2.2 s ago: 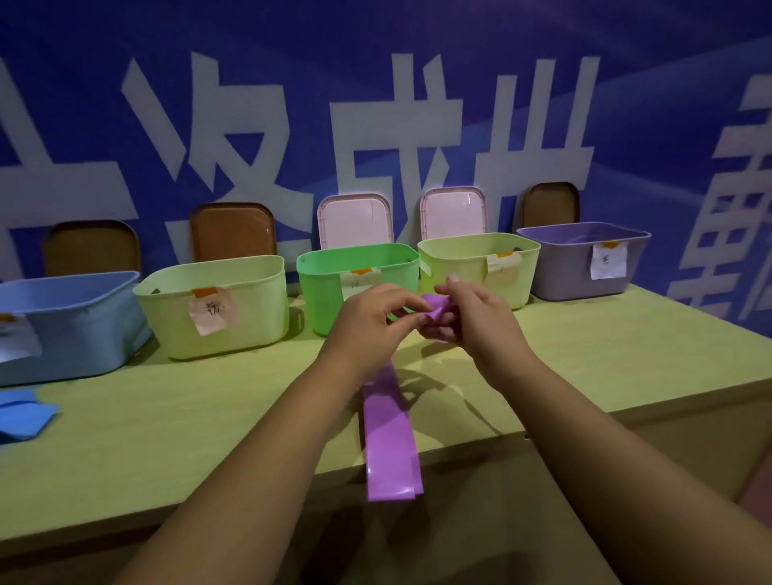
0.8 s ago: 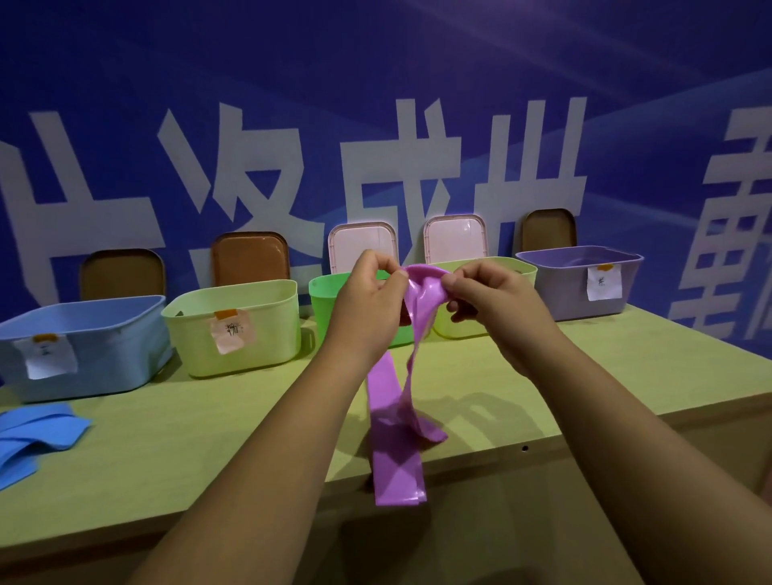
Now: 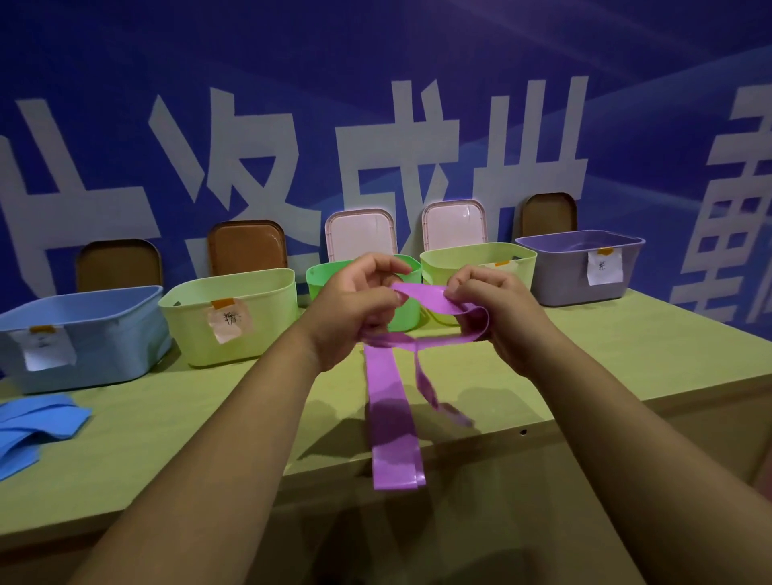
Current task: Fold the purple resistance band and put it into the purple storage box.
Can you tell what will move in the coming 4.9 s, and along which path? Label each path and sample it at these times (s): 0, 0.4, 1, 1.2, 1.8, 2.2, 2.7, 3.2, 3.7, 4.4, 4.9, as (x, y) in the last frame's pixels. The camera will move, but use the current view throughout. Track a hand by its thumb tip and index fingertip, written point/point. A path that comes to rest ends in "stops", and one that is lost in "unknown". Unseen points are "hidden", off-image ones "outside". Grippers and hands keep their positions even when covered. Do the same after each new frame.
purple resistance band: (428, 340) (409, 361) (400, 382) (385, 383) (451, 335) (454, 331) (440, 335) (441, 314) (431, 332) (388, 381) (383, 399)
left hand: (405, 302)/(409, 278) (421, 296)/(386, 346) (392, 343)/(370, 330) (390, 314)/(391, 304) (422, 218)/(426, 232) (426, 199)/(438, 197) (441, 185)/(458, 184) (434, 169)/(453, 175) (417, 166)/(434, 170) (368, 242)/(379, 249) (359, 293)/(367, 294)
right hand: (450, 295)/(449, 301) (447, 309)/(448, 313) (441, 319)/(445, 336) (443, 300)/(442, 310) (447, 243)/(440, 253) (449, 238)/(461, 228) (451, 260)/(452, 256) (440, 270)/(431, 276) (416, 297)/(402, 294) (379, 347)/(364, 348) (370, 358)/(372, 368)

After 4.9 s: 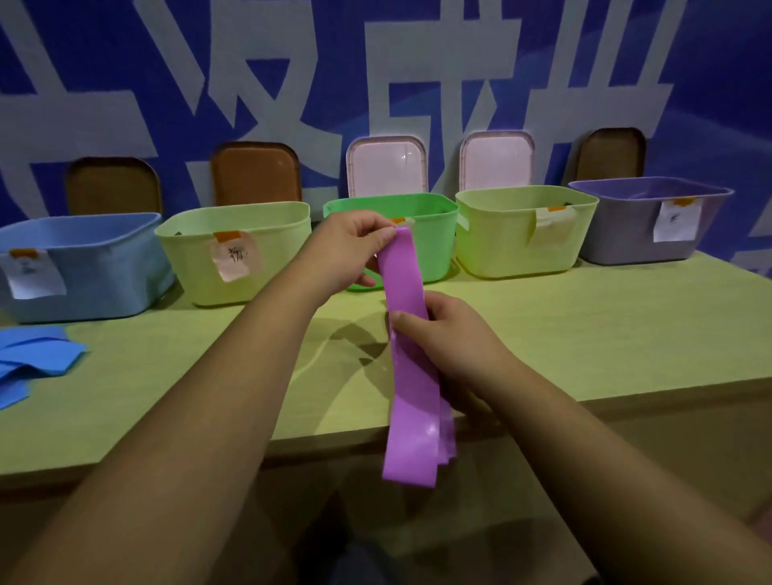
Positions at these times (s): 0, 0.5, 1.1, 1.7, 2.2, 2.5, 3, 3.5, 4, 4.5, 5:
purple resistance band: (410, 359) (419, 358) (416, 337) (406, 353) (409, 364) (413, 367) (416, 376) (415, 370) (412, 354) (414, 337) (440, 310)
stack of purple resistance bands: (446, 434) (446, 434) (446, 434) (446, 434) (446, 434) (446, 434) (446, 434) (430, 347) (449, 284) hidden hidden
left hand: (388, 232)/(398, 235) (399, 251)/(406, 253) (384, 223)/(392, 225) (399, 246)/(404, 248) (402, 259)/(407, 264) (401, 272)/(406, 279) (399, 286)/(401, 286) (402, 277)/(402, 278) (402, 249)/(403, 242) (400, 213)/(415, 194) (436, 124)/(449, 109)
right hand: (398, 311)/(400, 323) (404, 299)/(421, 325) (422, 335)/(420, 311) (404, 363)/(416, 340) (400, 366)/(419, 344) (408, 349)/(438, 347) (426, 293)/(438, 312) (428, 284)/(420, 282) (421, 250)/(400, 257) (433, 200)/(403, 218) (467, 119)/(444, 163)

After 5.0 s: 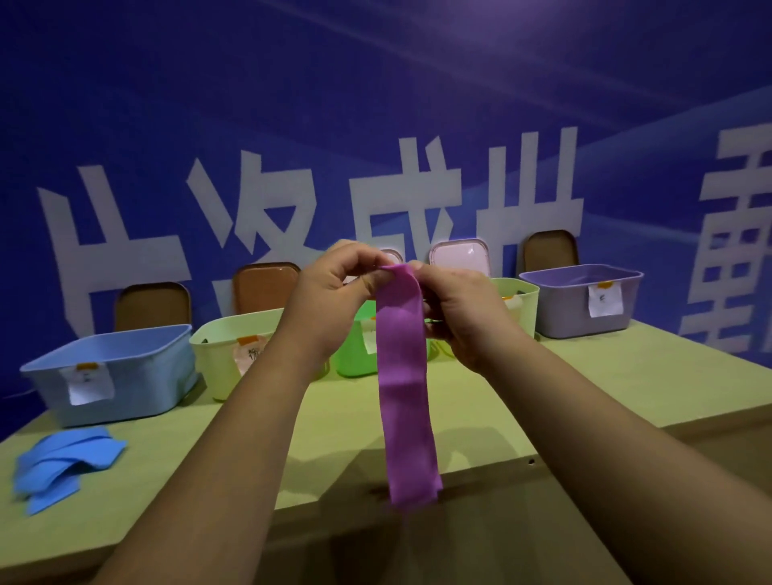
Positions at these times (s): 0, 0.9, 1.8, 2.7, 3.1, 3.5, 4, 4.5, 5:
purple resistance band: (404, 384) (375, 364) (382, 374) (364, 368) (363, 362) (370, 359) (384, 364) (382, 353) (379, 384)
stack of purple resistance bands: (407, 386) (368, 373) (375, 380) (364, 376) (371, 376) (374, 383) (374, 371) (374, 357) (369, 382)
left hand: (389, 272)/(395, 265) (375, 241)/(381, 231) (372, 240)/(363, 232) (375, 254)/(379, 244) (380, 257)/(385, 248) (382, 257)/(383, 249) (379, 252)/(377, 235) (372, 241)/(370, 232) (361, 259)/(359, 253)
right hand: (408, 265)/(399, 289) (402, 237)/(382, 252) (404, 243)/(376, 252) (409, 263)/(394, 273) (404, 250)/(381, 272) (406, 254)/(378, 269) (398, 271)/(386, 260) (365, 335)/(362, 325) (349, 356)/(356, 343)

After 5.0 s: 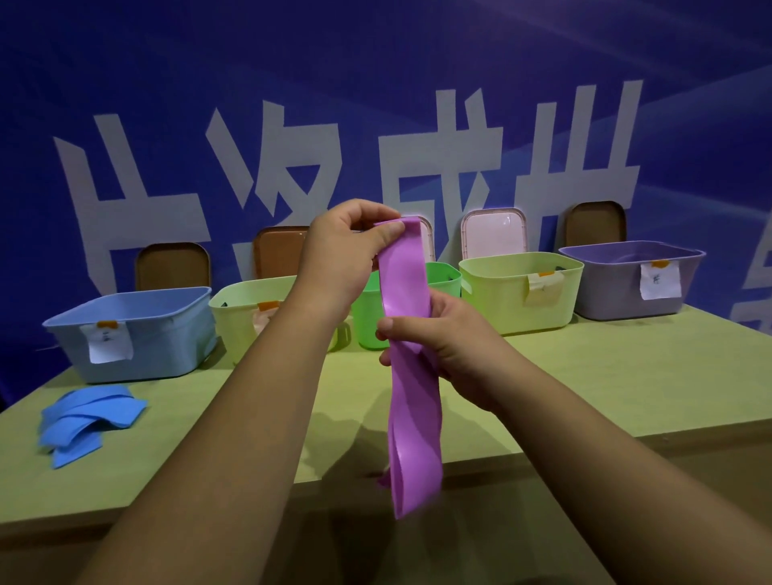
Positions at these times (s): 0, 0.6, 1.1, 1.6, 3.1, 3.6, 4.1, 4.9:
purple resistance band: (411, 362) (395, 370) (400, 316) (419, 299) (412, 410) (414, 425) stops
stack of purple resistance bands: (411, 362) (395, 372) (397, 319) (419, 304) (412, 410) (414, 425) stops
left hand: (396, 220)/(394, 214) (388, 262)/(388, 255) (393, 203)/(394, 195) (395, 149)/(397, 137) (394, 302)/(400, 297) (396, 319)/(401, 320) (396, 340)/(400, 331) (398, 337)/(396, 333)
right hand: (381, 329)/(387, 316) (368, 365)/(395, 328) (371, 330)/(393, 287) (375, 303)/(398, 279) (400, 344)/(402, 347) (400, 343)/(397, 334) (404, 327)/(402, 336) (407, 324)/(405, 337)

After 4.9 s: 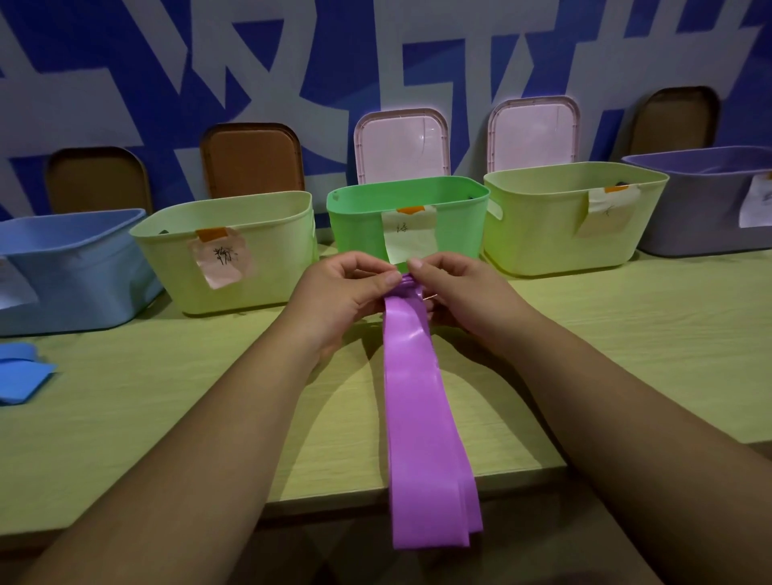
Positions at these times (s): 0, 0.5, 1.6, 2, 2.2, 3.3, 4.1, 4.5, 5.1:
purple resistance band: (420, 408) (420, 406) (419, 406) (419, 404) (418, 401) (412, 357) (409, 328) (416, 329) (411, 321)
stack of purple resistance bands: (420, 408) (420, 406) (419, 406) (419, 404) (418, 401) (412, 357) (409, 328) (416, 329) (411, 321)
left hand: (397, 281)/(394, 274) (404, 284)/(399, 280) (400, 300)/(403, 287) (402, 295)/(398, 281) (402, 302)/(397, 282) (395, 300)/(392, 272) (390, 292)/(386, 268) stops
right hand: (410, 261)/(407, 280) (410, 274)/(408, 274) (408, 300)/(412, 285) (410, 304)/(408, 286) (404, 275)/(402, 285) (405, 273)/(398, 283) (410, 279)/(402, 266) (414, 278)/(410, 257) (412, 269)/(404, 266)

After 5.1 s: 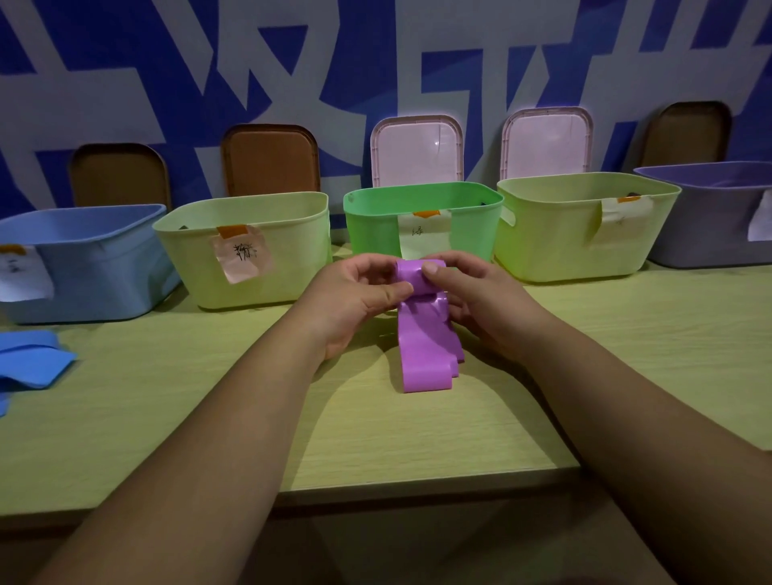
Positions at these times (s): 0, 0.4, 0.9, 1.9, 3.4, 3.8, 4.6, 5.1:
purple resistance band: (425, 322) (426, 318) (416, 313) (419, 315) (431, 284) (429, 285) (420, 281) (417, 283)
stack of purple resistance bands: (425, 322) (426, 318) (416, 313) (419, 315) (431, 284) (429, 285) (420, 281) (417, 283)
left hand: (409, 293)/(406, 267) (411, 280)/(410, 265) (407, 273)/(397, 264) (417, 285)/(411, 259) (400, 246)/(415, 259) (410, 245)/(418, 257) (412, 269)/(407, 252) (409, 289)/(408, 258)
right hand: (428, 271)/(419, 268) (430, 277)/(421, 270) (419, 286)/(416, 266) (426, 285)/(422, 263) (415, 276)/(439, 253) (410, 276)/(434, 252) (436, 257)/(428, 250) (432, 267)/(430, 253)

